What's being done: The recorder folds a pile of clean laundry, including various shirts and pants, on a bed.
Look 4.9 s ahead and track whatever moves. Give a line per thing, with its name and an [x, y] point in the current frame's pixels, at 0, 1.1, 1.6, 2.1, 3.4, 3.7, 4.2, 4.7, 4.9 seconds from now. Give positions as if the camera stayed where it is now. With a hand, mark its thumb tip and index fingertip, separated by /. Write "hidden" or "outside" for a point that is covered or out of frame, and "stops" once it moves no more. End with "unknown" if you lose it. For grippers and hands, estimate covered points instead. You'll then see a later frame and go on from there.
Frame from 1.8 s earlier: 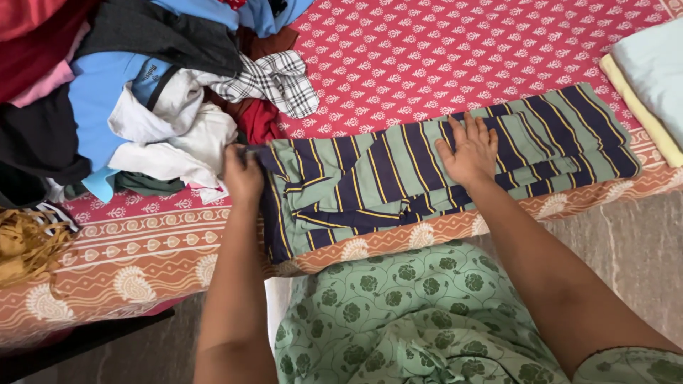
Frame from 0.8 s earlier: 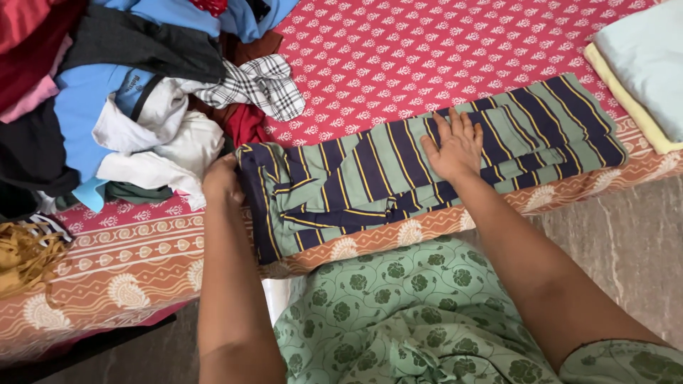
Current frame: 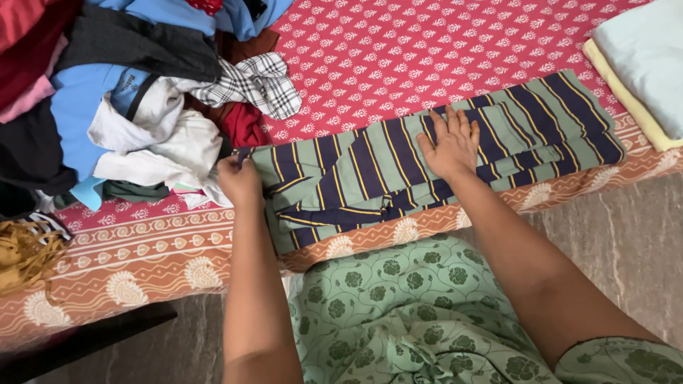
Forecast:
green and navy striped T-shirt: [427, 160] [425, 159] [425, 159] [414, 156] [441, 140] [414, 158] [417, 153] [420, 156] [415, 159]
left hand: [246, 158]/[239, 157] [317, 173]/[289, 149] [290, 177]/[258, 166] [384, 170]/[370, 136] [438, 104]/[472, 106] [372, 113]/[404, 109] [318, 118]/[346, 108] [346, 139]/[328, 111] [333, 147]/[308, 127]
right hand: [419, 136]/[433, 111] [420, 136]/[433, 109] [528, 128]/[542, 116] [561, 126]/[571, 119] [470, 97]/[453, 79] [455, 115]/[449, 105] [462, 132]/[474, 108] [479, 120]/[489, 101] [481, 120]/[493, 104]

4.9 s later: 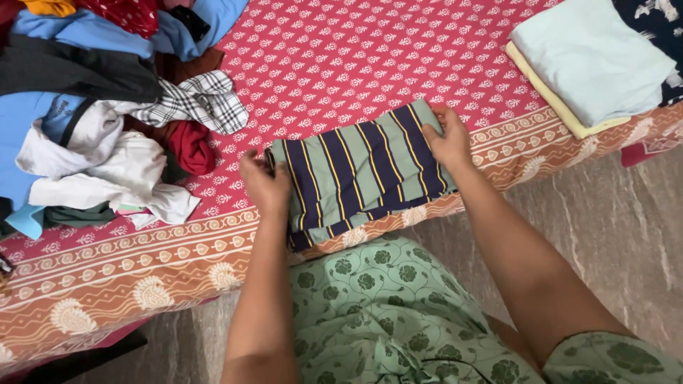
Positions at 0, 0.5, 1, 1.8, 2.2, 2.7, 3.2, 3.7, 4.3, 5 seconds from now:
left hand: [282, 165]/[255, 147] [290, 156]/[276, 160] [285, 148]/[278, 151] [295, 156]/[290, 150] [284, 165]/[280, 133] [292, 179]/[276, 155] [303, 212]/[298, 194] [296, 228]/[291, 206] [319, 171]/[308, 156] [362, 176]/[319, 151]
right hand: [424, 129]/[434, 112] [439, 158]/[436, 146] [430, 139]/[424, 129] [424, 137]/[419, 129] [405, 137]/[411, 113] [438, 140]/[432, 132] [439, 190]/[438, 179] [439, 196]/[440, 191] [419, 151]/[415, 147] [408, 117]/[419, 97]

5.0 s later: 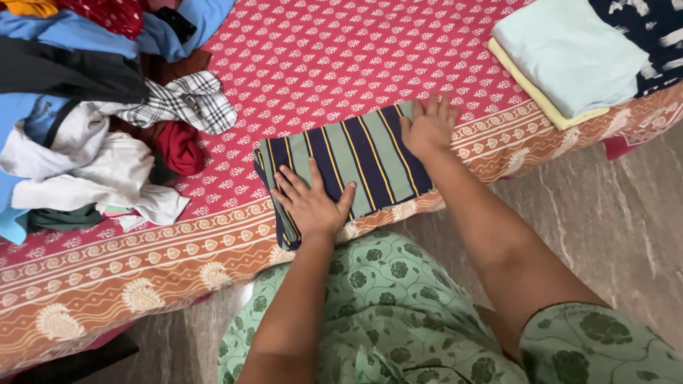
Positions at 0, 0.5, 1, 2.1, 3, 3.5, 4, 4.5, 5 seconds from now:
green and navy striped T-shirt: [347, 169] [347, 169] [347, 169] [331, 171] [310, 188] [316, 185] [317, 168] [358, 166] [357, 162]
left hand: [352, 184]/[307, 158] [353, 184]/[307, 159] [351, 183]/[306, 158] [312, 177]/[312, 164] [275, 177]/[280, 177] [273, 179]/[271, 187] [253, 190]/[248, 192] [265, 197]/[256, 194] [361, 178]/[349, 151]
right hand: [398, 121]/[409, 100] [365, 148]/[363, 142] [492, 136]/[492, 134] [364, 162]/[366, 131] [288, 187]/[288, 154] [320, 150]/[332, 127] [325, 168]/[336, 142] [378, 211]/[354, 189] [359, 169]/[361, 138]

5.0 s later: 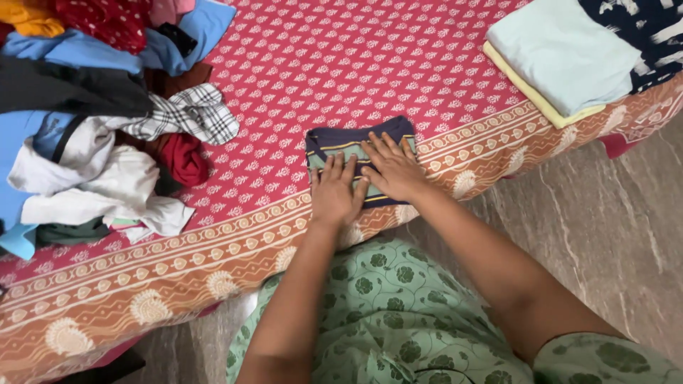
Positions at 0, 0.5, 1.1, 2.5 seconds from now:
green and navy striped T-shirt: [361, 162] [367, 161] [365, 162] [583, 41]
left hand: [366, 177]/[353, 153] [335, 164]/[301, 151] [336, 160]/[323, 155] [485, 143]/[475, 113]
right hand: [364, 170]/[364, 140] [406, 141]/[424, 128] [398, 160]/[393, 152] [611, 53]/[608, 50]

